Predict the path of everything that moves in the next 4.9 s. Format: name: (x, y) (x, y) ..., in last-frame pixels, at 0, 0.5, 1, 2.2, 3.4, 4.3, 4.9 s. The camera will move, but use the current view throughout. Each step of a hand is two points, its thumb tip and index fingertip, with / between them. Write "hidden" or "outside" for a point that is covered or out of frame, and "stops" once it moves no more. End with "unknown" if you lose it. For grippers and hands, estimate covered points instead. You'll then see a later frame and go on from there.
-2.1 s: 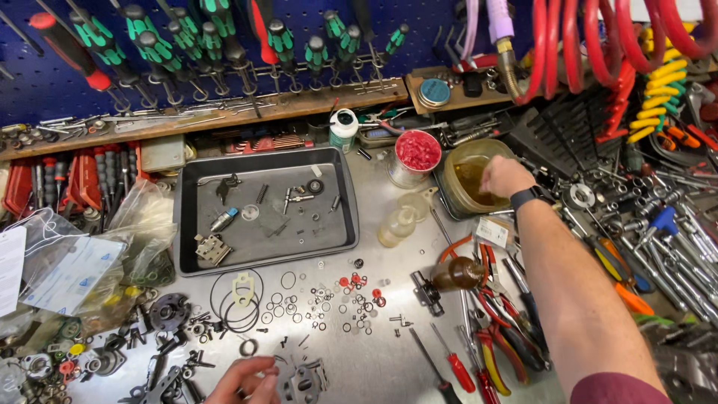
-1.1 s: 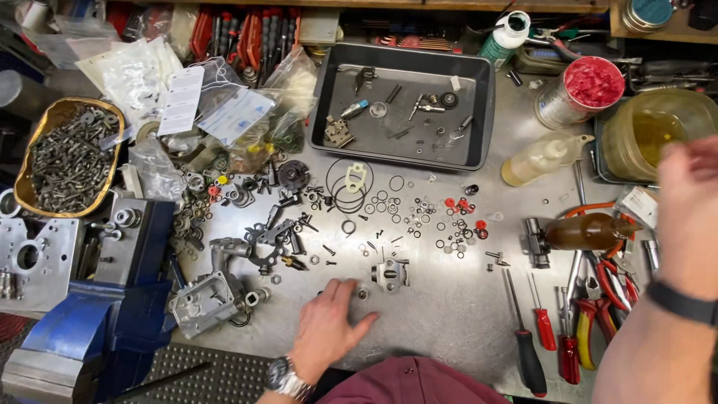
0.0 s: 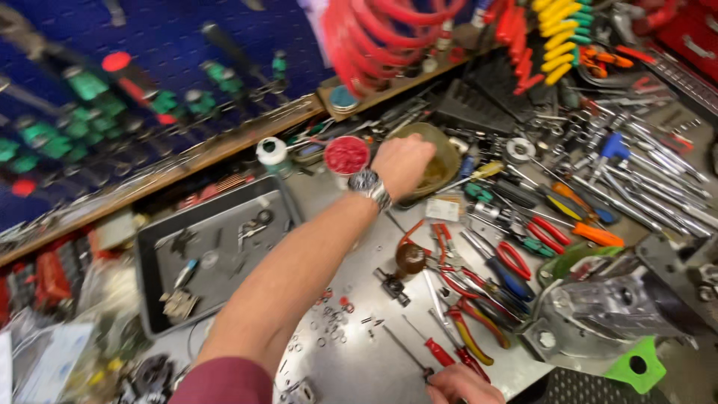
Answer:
left hand: (416, 160)/(421, 164) (415, 159)/(413, 161) (443, 134)/(439, 146) outside/(295, 398) outside outside outside

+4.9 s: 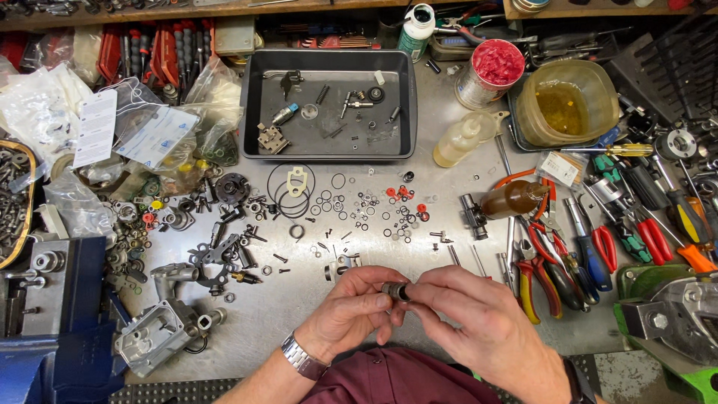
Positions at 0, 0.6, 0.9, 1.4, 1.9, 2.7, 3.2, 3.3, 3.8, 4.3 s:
small cylindrical metal valve body: (396, 291) (399, 294) (400, 292) (403, 281) (404, 276) (398, 270) (400, 273) (400, 273) (392, 272) (403, 274)
left hand: (388, 304)/(404, 283) (391, 304)/(409, 286) (393, 302)/(410, 284) (399, 294)/(411, 274) (395, 290)/(407, 267) (394, 286)/(406, 268) (394, 285)/(406, 268) (394, 286)/(406, 268) (394, 284)/(402, 266) (409, 286)/(412, 268)
right hand: (413, 306)/(408, 293) (416, 303)/(412, 301) (416, 303)/(415, 299) (424, 286)/(420, 291) (416, 284)/(419, 279) (411, 282)/(409, 269) (408, 280)/(415, 274) (408, 281)/(413, 276) (447, 279)/(449, 272) (494, 294)/(499, 278)

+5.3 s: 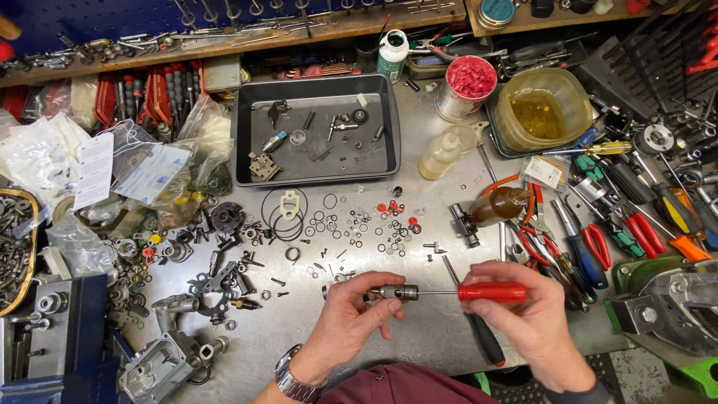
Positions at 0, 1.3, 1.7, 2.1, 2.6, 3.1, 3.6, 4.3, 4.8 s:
small cylindrical metal valve body: (396, 292) (400, 293) (401, 292) (401, 293) (399, 292) (392, 294) (389, 299) (382, 306) (386, 306)
small screwdriver with bright red handle: (469, 292) (469, 280) (474, 280) (473, 283) (478, 285) (474, 290) (472, 298) (432, 324) (419, 324)
left hand: (400, 303)/(405, 284) (404, 304)/(408, 287) (406, 304)/(408, 285) (405, 305)/(409, 286) (404, 304)/(408, 282) (397, 306)/(400, 281) (394, 314)/(399, 286) (384, 316)/(396, 294) (387, 316)/(399, 288)
right hand: (470, 305)/(472, 272) (472, 282)/(458, 272) (474, 284)/(463, 271) (474, 287)/(466, 273) (475, 287)/(470, 271) (468, 293)/(464, 273) (466, 301)/(465, 275) (421, 326)/(419, 296) (413, 329)/(404, 299)

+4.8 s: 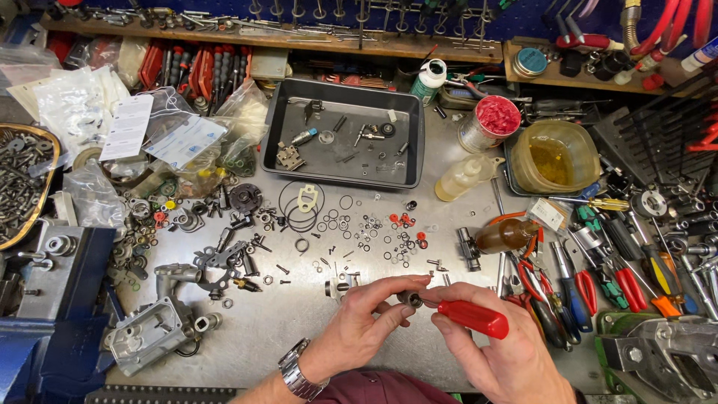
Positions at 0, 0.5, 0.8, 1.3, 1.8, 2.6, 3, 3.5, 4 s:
small cylindrical metal valve body: (411, 299) (433, 269) (442, 261) (448, 264) (445, 266) (440, 263) (438, 265) (441, 267) (421, 260)
small screwdriver with bright red handle: (455, 311) (510, 253) (532, 244) (542, 242) (537, 244) (525, 237) (523, 242) (521, 250) (557, 276)
left hand: (411, 308)/(425, 284) (433, 281)/(442, 260) (443, 276)/(452, 251) (447, 279)/(458, 255) (443, 281)/(455, 256) (437, 279)/(445, 252) (436, 280)/(445, 255) (438, 284)/(446, 256) (435, 278)/(431, 257)
right hand: (439, 320)/(435, 292) (496, 263)/(469, 255) (518, 252)/(503, 237) (528, 251)/(518, 232) (527, 251)/(514, 235) (519, 244)/(503, 230) (514, 248)/(499, 232) (508, 256)/(498, 239) (546, 275)/(537, 255)

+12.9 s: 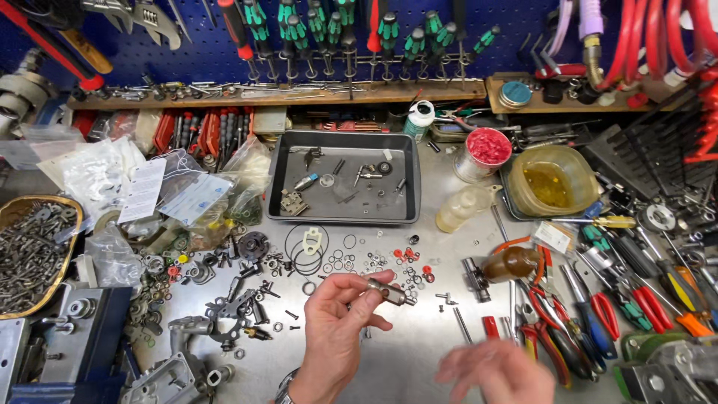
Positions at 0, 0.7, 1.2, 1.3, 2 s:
small cylindrical metal valve body: (390, 293) (391, 307) (384, 309) (389, 309) (393, 315)
left hand: (377, 293)/(369, 288) (376, 315)/(369, 310) (369, 315)/(364, 311) (374, 317)/(368, 312) (380, 327)/(371, 323)
right hand: (471, 373)/(459, 379) (488, 317)/(483, 310) outside (517, 348)/(525, 332) (483, 314)/(478, 307)

